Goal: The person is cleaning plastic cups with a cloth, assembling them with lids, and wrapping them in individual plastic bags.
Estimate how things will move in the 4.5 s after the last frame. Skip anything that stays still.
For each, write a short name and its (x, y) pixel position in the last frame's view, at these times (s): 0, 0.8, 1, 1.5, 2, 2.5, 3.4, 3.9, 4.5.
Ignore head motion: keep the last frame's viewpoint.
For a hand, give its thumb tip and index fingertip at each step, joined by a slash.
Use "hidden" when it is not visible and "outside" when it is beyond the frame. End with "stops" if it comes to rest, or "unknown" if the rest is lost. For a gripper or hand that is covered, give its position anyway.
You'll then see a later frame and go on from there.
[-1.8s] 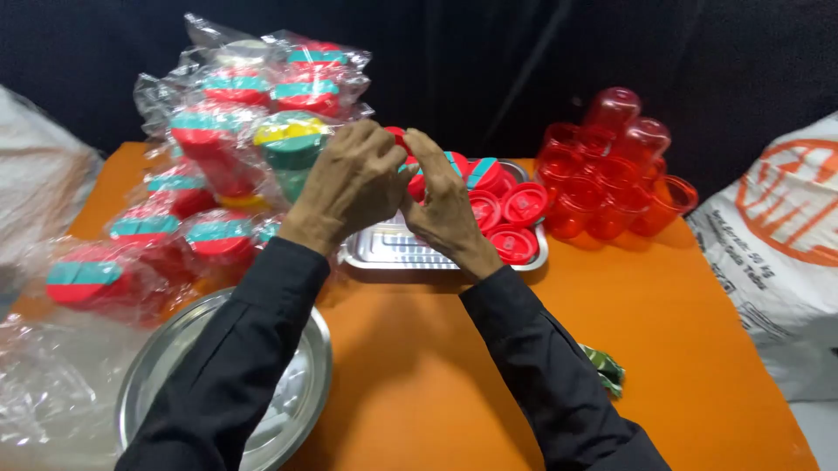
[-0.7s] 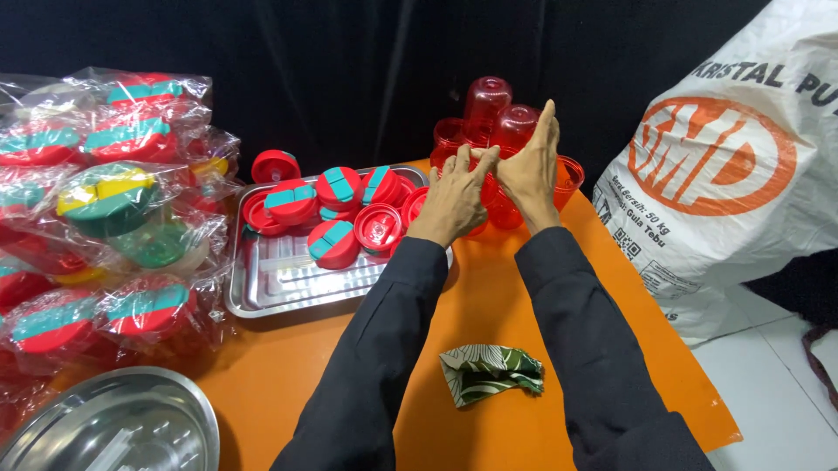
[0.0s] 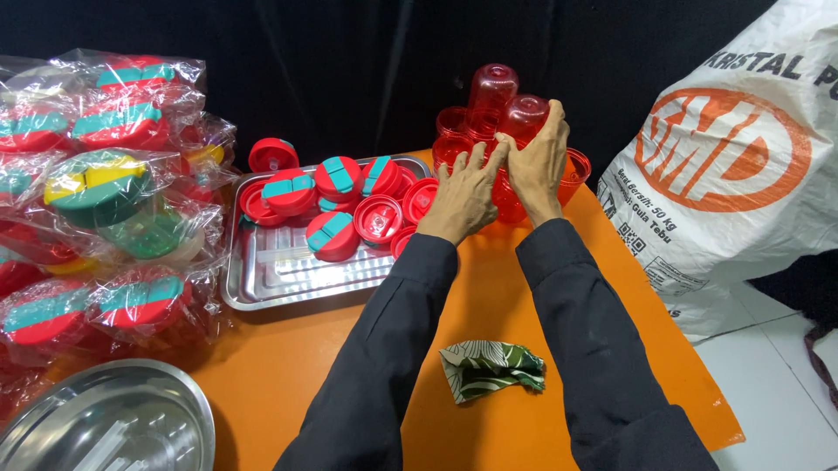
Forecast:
translucent red plastic cup: (522, 126) (437, 196) (387, 273) (314, 371) (297, 365) (303, 361) (308, 350) (300, 352) (277, 348)
green and white leaf-patterned cloth: (491, 369) (491, 369) (491, 369) (491, 369) (453, 375) (391, 387) (311, 334) (302, 371) (260, 385)
left hand: (480, 206)/(504, 144) (448, 242)/(399, 174) (416, 313)/(342, 241) (347, 371)/(269, 334) (339, 374)/(274, 328) (343, 379)/(273, 323) (334, 384)/(295, 317) (331, 381)/(296, 328) (237, 339)/(254, 334)
right hand: (500, 134)/(550, 99) (443, 198)/(469, 153) (424, 247)/(407, 231) (343, 337)/(311, 334) (449, 373)/(471, 332) (420, 393)/(412, 359) (358, 337)/(353, 326) (305, 382)/(306, 357) (294, 391)/(284, 377)

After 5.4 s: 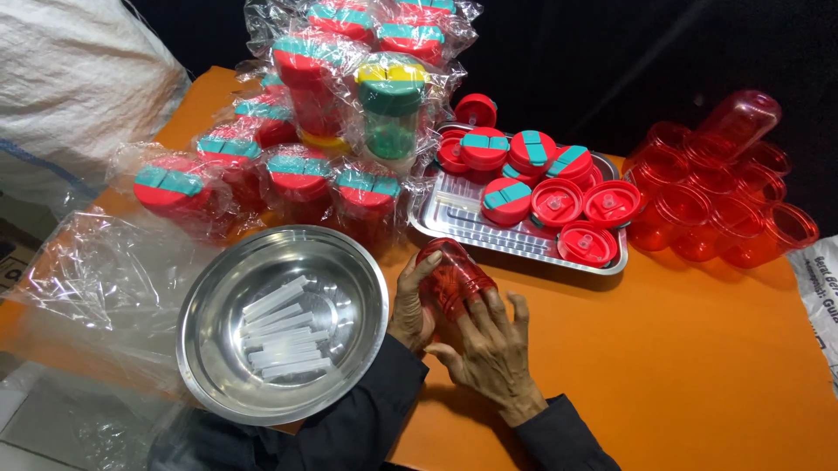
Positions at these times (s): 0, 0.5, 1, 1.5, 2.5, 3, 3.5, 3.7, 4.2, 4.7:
translucent red plastic cup: (457, 280) (461, 301) (458, 302) (459, 305) (459, 299) (463, 301) (464, 299) (470, 302) (466, 300) (462, 297)
green and white leaf-patterned cloth: (452, 284) (452, 302) (453, 311) (451, 316) (457, 309) (459, 315) (461, 314) (469, 305) (462, 322) (459, 327)
left hand: (438, 254)/(445, 247) (446, 265)/(452, 259) (433, 262)/(440, 263) (422, 261)/(448, 263) (445, 265)/(452, 263) (442, 269)/(447, 264) (431, 262)/(452, 267) (447, 270)/(451, 262) (442, 270)/(451, 265) (439, 272)/(440, 266)
right hand: (425, 347)/(452, 300) (419, 353)/(428, 292) (436, 356)/(433, 335) (447, 356)/(422, 309) (457, 357)/(456, 374) (480, 342)/(433, 287) (459, 345)/(442, 295) (438, 360)/(437, 288) (467, 348)/(464, 370) (488, 340)/(457, 309)

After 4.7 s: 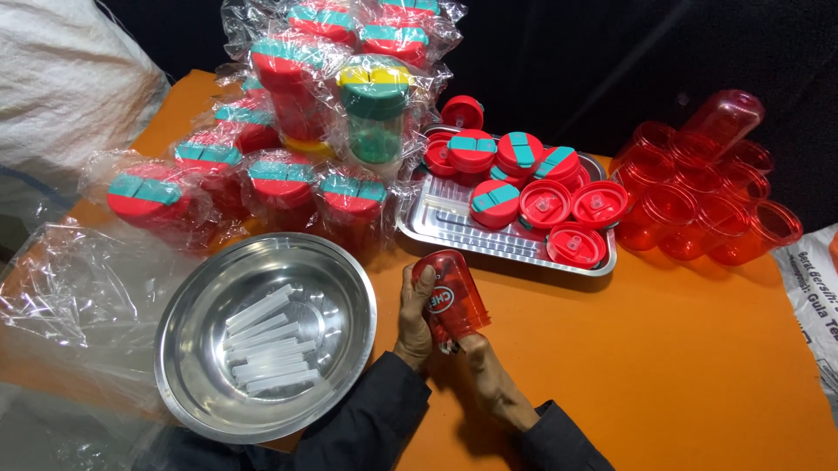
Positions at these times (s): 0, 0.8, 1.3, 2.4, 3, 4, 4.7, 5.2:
translucent red plastic cup: (452, 297) (442, 285) (441, 277) (462, 304) (453, 288) (456, 288) (443, 285) (448, 281)
green and white leaf-patterned cloth: (449, 327) (448, 335) (557, 279) (490, 261) (479, 271) (492, 279) (464, 281) (481, 279)
left hand: (428, 272)/(430, 266) (413, 259)/(427, 255) (423, 258)/(427, 247) (458, 277)/(471, 270) (442, 266)/(451, 263) (446, 269)/(450, 266) (445, 271)/(450, 262) (435, 265)/(439, 265)
right hand: (479, 340)/(448, 309) (427, 346)/(428, 341) (567, 289)/(570, 258) (493, 299)/(493, 264) (491, 315)/(486, 278) (489, 311)/(497, 270) (466, 328)/(469, 289) (480, 317)/(489, 277)

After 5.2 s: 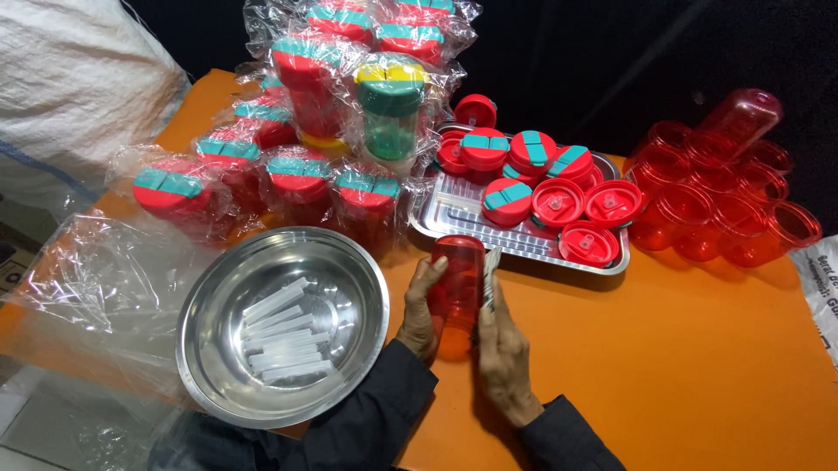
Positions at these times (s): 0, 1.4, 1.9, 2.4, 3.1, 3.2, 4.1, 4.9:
translucent red plastic cup: (457, 279) (466, 291) (478, 302) (479, 302) (444, 270) (450, 272) (574, 292) (644, 304)
green and white leaf-patterned cloth: (490, 277) (497, 270) (500, 254) (485, 289) (465, 335) (465, 333) (488, 331) (508, 339)
left hand: (444, 263)/(449, 262) (470, 277)/(466, 259) (487, 303)/(473, 246) (488, 308)/(480, 259) (429, 249)/(440, 252) (437, 248)/(451, 251) (496, 300)/(479, 273) (515, 338)/(510, 306)
right hand: (489, 315)/(498, 276) (501, 299)/(498, 263) (518, 294)/(514, 256) (510, 276)/(470, 292) (456, 312)/(497, 261) (454, 314)/(503, 258) (550, 304)/(627, 264) (616, 301)/(697, 278)

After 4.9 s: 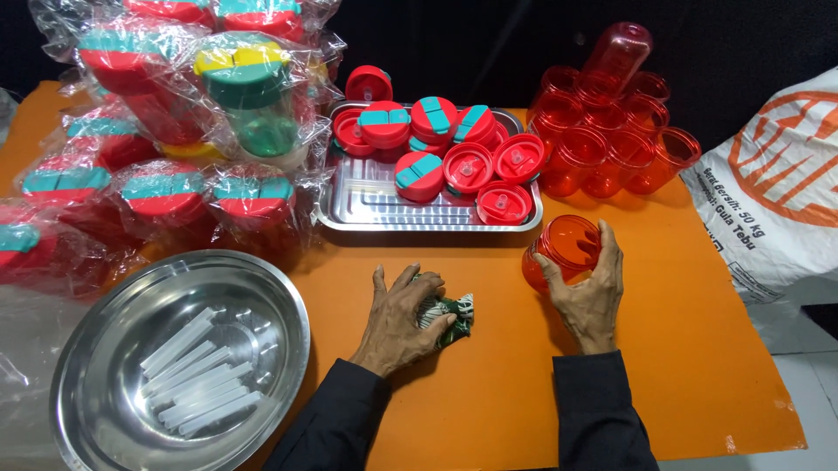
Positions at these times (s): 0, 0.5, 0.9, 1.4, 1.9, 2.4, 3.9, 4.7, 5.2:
green and white leaf-patterned cloth: (445, 318) (424, 320) (424, 320) (424, 320) (424, 320) (424, 320) (413, 322) (389, 237) (398, 263)
red lid with teal flaps: (419, 177) (419, 177) (419, 177) (409, 177) (405, 179) (396, 178) (386, 258) (384, 279) (379, 269)
left hand: (452, 315)/(442, 285) (395, 259)/(393, 249) (406, 241)/(392, 215) (401, 241)/(386, 216) (401, 241)/(386, 217) (407, 235)/(369, 202) (400, 265)/(377, 232) (355, 233)/(395, 227) (359, 240)/(368, 220)
right hand: (539, 256)/(604, 219) (500, 273)/(527, 247) (404, 201)/(431, 168) (397, 200)/(427, 157) (395, 196)/(425, 168) (379, 183)/(403, 169) (428, 356)/(417, 317) (407, 270)/(391, 252) (414, 279)/(397, 264)

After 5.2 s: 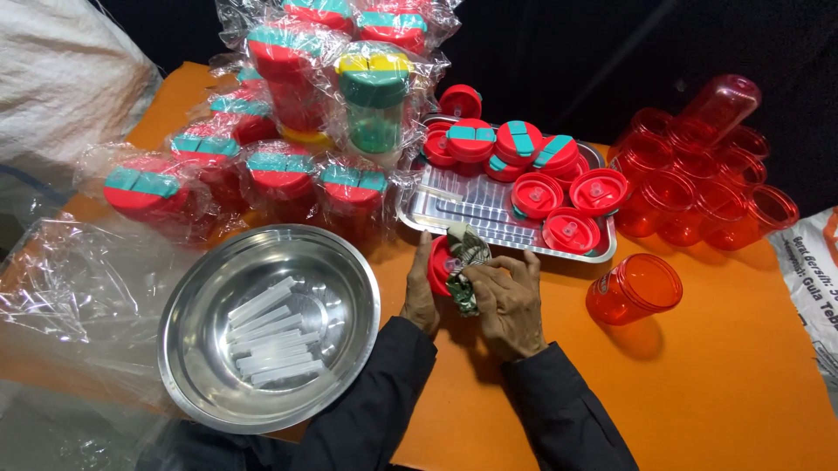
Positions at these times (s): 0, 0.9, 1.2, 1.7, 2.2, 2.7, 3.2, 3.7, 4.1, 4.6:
green and white leaf-patterned cloth: (466, 266) (445, 277) (452, 261) (448, 269) (455, 248) (451, 283) (451, 294) (522, 258) (466, 270) (440, 300)
red lid with teal flaps: (449, 267) (445, 255) (465, 262) (475, 264) (444, 268) (460, 262) (471, 267) (472, 285) (455, 272) (452, 261)
left hand: (433, 238)/(439, 222) (428, 227)/(464, 240) (445, 234)/(476, 244) (456, 250)/(482, 245) (436, 255)/(414, 237) (441, 251)/(464, 247) (460, 243)/(472, 246) (455, 248)/(478, 269) (429, 240)/(468, 242) (426, 240)/(454, 257)
right hand: (479, 283)/(463, 267) (456, 322)/(445, 274) (451, 290)/(454, 253) (449, 295)/(450, 267) (459, 307)/(457, 278) (465, 297)/(465, 258) (460, 276)/(467, 270) (535, 245)/(544, 244) (474, 269)/(473, 264) (449, 290)/(451, 288)

